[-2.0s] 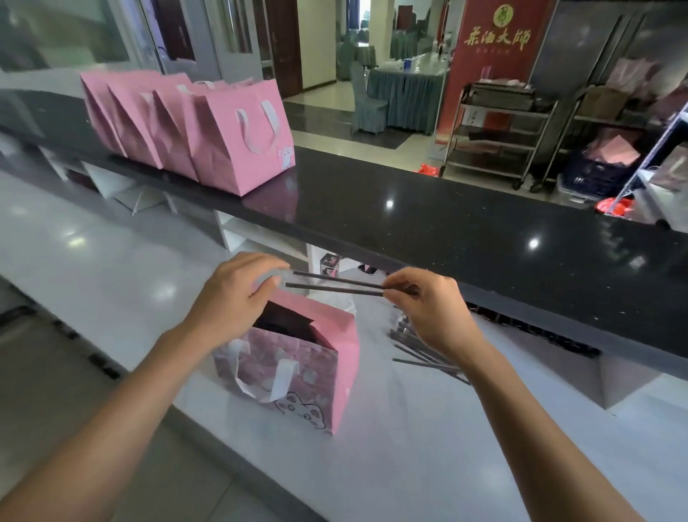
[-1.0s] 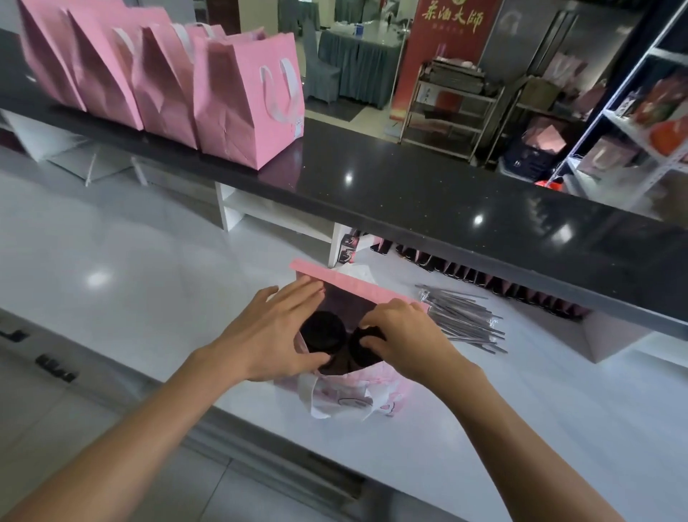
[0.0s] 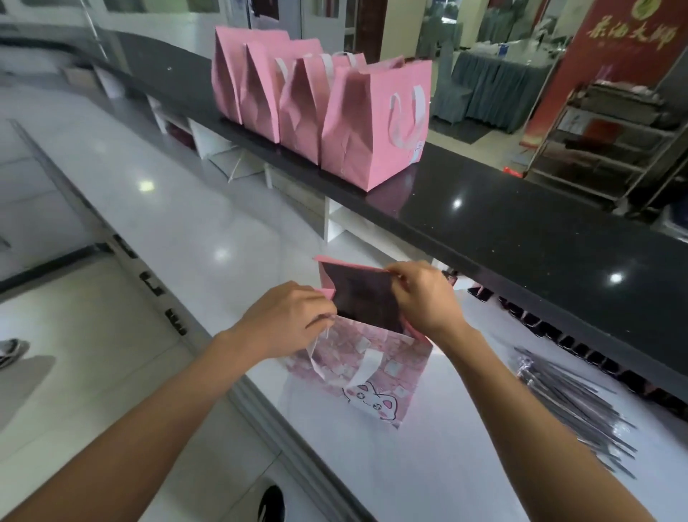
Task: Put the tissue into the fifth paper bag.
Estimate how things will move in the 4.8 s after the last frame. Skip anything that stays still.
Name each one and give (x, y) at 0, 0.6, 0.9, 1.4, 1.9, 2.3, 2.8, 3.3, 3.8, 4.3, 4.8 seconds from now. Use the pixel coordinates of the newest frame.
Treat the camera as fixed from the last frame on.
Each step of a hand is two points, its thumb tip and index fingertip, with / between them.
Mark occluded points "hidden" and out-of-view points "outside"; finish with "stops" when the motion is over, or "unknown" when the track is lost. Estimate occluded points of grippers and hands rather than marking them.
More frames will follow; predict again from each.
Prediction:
pink cat-print paper bag: (363, 350) (302, 297) (300, 292) (289, 281) stops
white tissue: hidden hidden hidden (447, 324) (447, 324) (440, 322) (440, 324) (424, 338) (406, 342) (399, 335) (398, 333)
left hand: (331, 316)/(325, 321) (265, 253)/(271, 252) (312, 249)/(318, 248) (454, 301)/(456, 298) (411, 323)/(415, 322) (418, 319)/(417, 319) (413, 319)/(419, 317) (399, 329)/(405, 324) (395, 336)/(388, 342) (389, 329)/(379, 335) (402, 335)/(406, 334)
right hand: (400, 281)/(385, 276) (309, 236)/(307, 231) (333, 242)/(338, 231) (472, 312)/(469, 304) (452, 348)/(451, 333) (444, 350)/(442, 338) (450, 327)/(455, 313) (436, 333)/(437, 328) (443, 332)/(444, 323) (432, 333)/(428, 327) (461, 325)/(451, 317)

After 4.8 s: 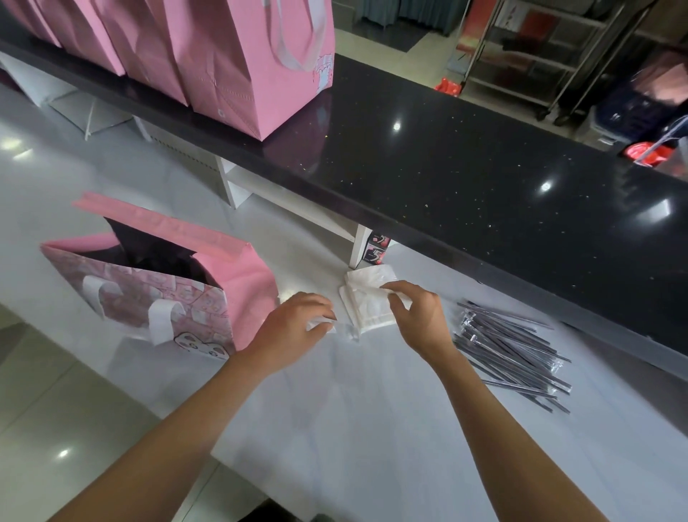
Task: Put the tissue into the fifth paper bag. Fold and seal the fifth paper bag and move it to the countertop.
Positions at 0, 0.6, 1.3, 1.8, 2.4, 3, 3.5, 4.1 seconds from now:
pink cat-print paper bag: (169, 282) (169, 282) (169, 282) (188, 299) (172, 309) (173, 301) (180, 297) (177, 308)
white tissue: (323, 324) (355, 348) (284, 296) (114, 219) (125, 284) (131, 262) hidden hidden
white tissue: (372, 291) (379, 352) (289, 311) (71, 223) (75, 288) (70, 267) hidden hidden
left hand: (329, 324)/(334, 321) (344, 335)/(344, 326) (220, 281)/(223, 265) (98, 257)/(109, 254) (52, 303)/(76, 247) (51, 274)/(89, 245) (70, 277)/(57, 210) (88, 263)/(99, 237)
right hand: (395, 298)/(383, 290) (383, 317)/(365, 322) (314, 277)/(307, 278) (134, 194)/(137, 193) (126, 263)/(125, 254) (164, 245)/(142, 230) (165, 221)/(148, 219) (122, 252)/(118, 247)

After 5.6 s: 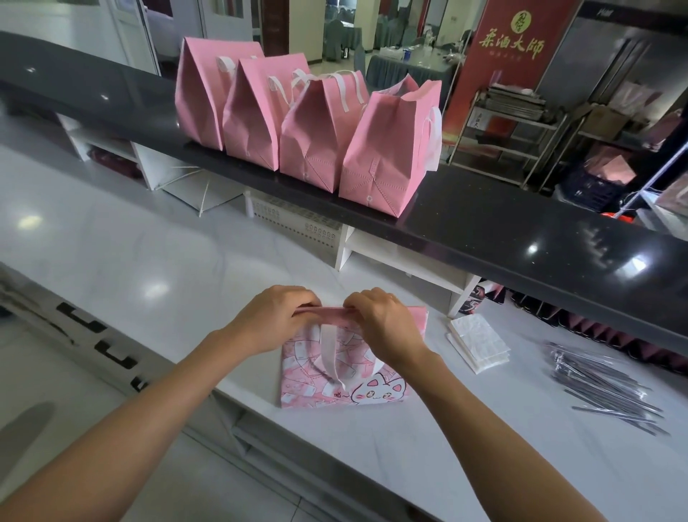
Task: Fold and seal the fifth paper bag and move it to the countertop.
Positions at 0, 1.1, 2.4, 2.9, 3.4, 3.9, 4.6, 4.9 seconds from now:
pink cat-print paper bag: (346, 358) (339, 363) (332, 369) (333, 370) (324, 367) (319, 371) (342, 369) (336, 360)
left hand: (320, 314)/(318, 308) (317, 311)/(308, 319) (293, 311)/(296, 317) (328, 314)/(331, 318) (348, 321)/(348, 324) (335, 326)/(325, 327) (296, 318)/(289, 318) (299, 304)/(306, 282)
right hand: (357, 314)/(354, 311) (327, 314)/(336, 314) (360, 315)/(359, 323) (355, 317)/(362, 322) (362, 322)/(372, 328) (378, 335)/(375, 338) (404, 331)/(409, 336) (395, 334)/(402, 340)

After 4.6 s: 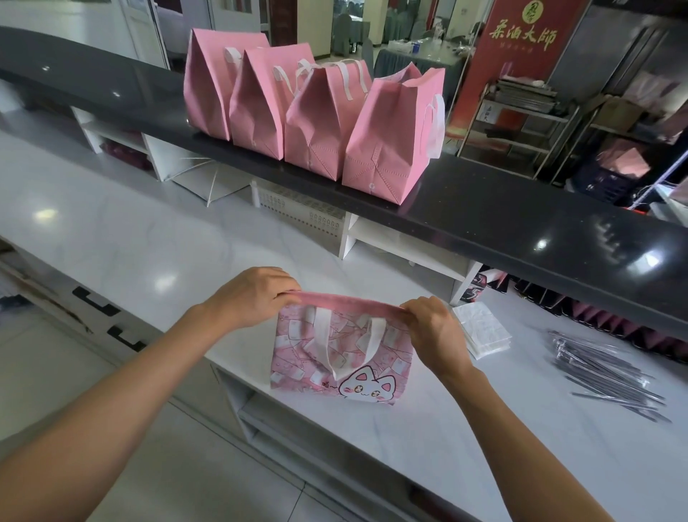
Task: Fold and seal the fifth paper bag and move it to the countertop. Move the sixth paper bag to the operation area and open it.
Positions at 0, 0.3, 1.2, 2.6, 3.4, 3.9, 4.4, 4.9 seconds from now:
pink cat-print paper bag: (342, 348) (336, 339) (320, 331) outside (85, 42) (167, 61) (175, 68) (176, 71)
left hand: (298, 298)/(291, 298) (301, 285)/(308, 264) (309, 388)/(292, 350) outside (52, 55)/(59, 34) (140, 70)/(152, 47) (155, 81)/(163, 58) (125, 61)/(134, 50)
right hand: (403, 312)/(408, 317) (394, 314)/(401, 321) (358, 380)/(354, 344) (3, 194)/outside (98, 67)/(88, 46) (155, 79)/(164, 51) (151, 80)/(165, 55) (157, 92)/(160, 79)

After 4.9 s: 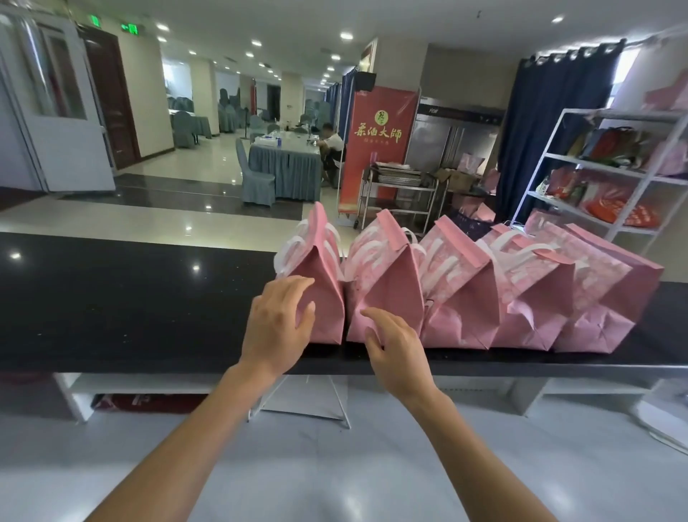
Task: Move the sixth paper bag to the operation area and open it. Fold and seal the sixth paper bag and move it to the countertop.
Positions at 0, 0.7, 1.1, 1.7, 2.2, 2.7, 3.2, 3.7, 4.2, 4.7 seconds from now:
pink cat-print paper bag: (602, 291) (602, 291) (602, 291) (589, 297) (588, 300) (623, 309) (636, 347) (665, 384) (610, 480) (594, 481)
left hand: (310, 305)/(310, 284) (571, 319)/(554, 302) (620, 310)/(603, 295) (633, 281)/(623, 275) (638, 291)/(633, 280) (667, 294)/(669, 275) outside outside outside (659, 466)/(611, 416)
right hand: (374, 334)/(364, 313) (621, 333)/(598, 311) (665, 326)/(646, 303) (658, 271)/(648, 265) (636, 277)/(640, 281) outside outside outside outside (670, 444)/(665, 425)

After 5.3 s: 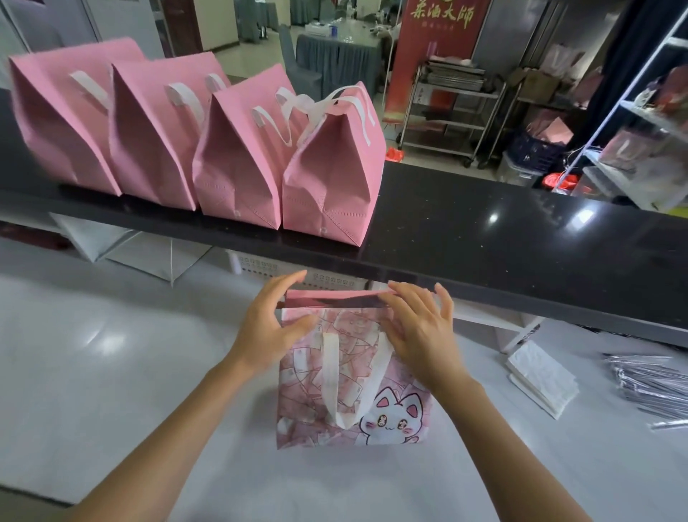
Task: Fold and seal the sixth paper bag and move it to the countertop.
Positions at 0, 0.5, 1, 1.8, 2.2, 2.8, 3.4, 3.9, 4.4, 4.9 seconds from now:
pink cat-print paper bag: (353, 371) (348, 362) (348, 367) (358, 375) (360, 382) (354, 398) (359, 410) (369, 415) (362, 417) (374, 407)
left hand: (319, 315)/(306, 272) (309, 307)/(312, 290) (309, 314)/(312, 314) (315, 326)/(336, 314) (311, 342)/(335, 327) (335, 358)/(334, 346) (341, 355)/(336, 358) (352, 359)/(344, 360) (346, 359)/(345, 360) (333, 344)/(333, 345)
right hand: (387, 316)/(385, 298) (360, 298)/(357, 293) (366, 315)/(366, 312) (427, 314)/(420, 313) (433, 328)/(421, 313) (346, 352)/(354, 352) (358, 350)/(367, 356) (353, 354)/(367, 362) (370, 359)/(381, 366) (419, 376)/(431, 369)

